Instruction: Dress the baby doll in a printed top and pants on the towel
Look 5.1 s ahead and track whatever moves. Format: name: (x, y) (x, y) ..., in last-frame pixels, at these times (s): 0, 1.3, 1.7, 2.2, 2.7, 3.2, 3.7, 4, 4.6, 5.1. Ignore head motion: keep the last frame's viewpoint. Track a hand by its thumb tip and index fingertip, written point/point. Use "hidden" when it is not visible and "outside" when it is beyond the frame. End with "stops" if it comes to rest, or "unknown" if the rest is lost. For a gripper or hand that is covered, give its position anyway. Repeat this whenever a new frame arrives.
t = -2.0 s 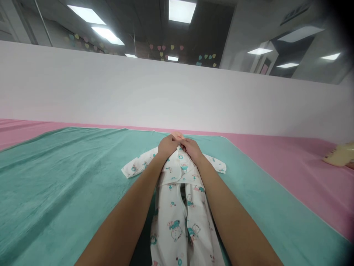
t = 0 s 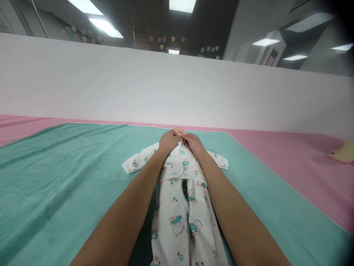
left hand: (178, 137)/(177, 139) (178, 138)/(176, 139) (178, 138)/(176, 139) (178, 138)/(177, 139) (178, 138)/(176, 139) (178, 137)/(176, 139) (178, 138)/(176, 139) (178, 138)/(177, 139) (176, 137)/(176, 138) (183, 138)/(186, 139)

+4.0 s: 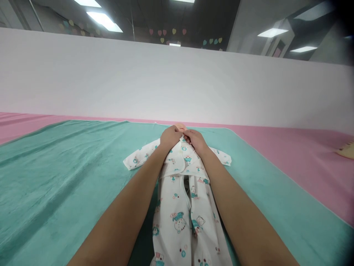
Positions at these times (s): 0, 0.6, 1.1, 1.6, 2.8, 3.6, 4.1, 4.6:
white printed baby top: (183, 159) (183, 159) (181, 159) (181, 155) (180, 153) (190, 159) (193, 162) (201, 164)
left hand: (179, 134)/(178, 135) (178, 133)/(177, 134) (184, 134)/(187, 135) (166, 146)/(171, 141) (118, 156)/(122, 153) (169, 172)/(172, 169) (183, 196)/(187, 199) outside
right hand: (184, 132)/(186, 137) (184, 132)/(186, 137) (189, 135)/(185, 134) (207, 154)/(207, 148) (233, 157)/(233, 149) (218, 183)/(210, 182) (215, 189)/(209, 190) outside

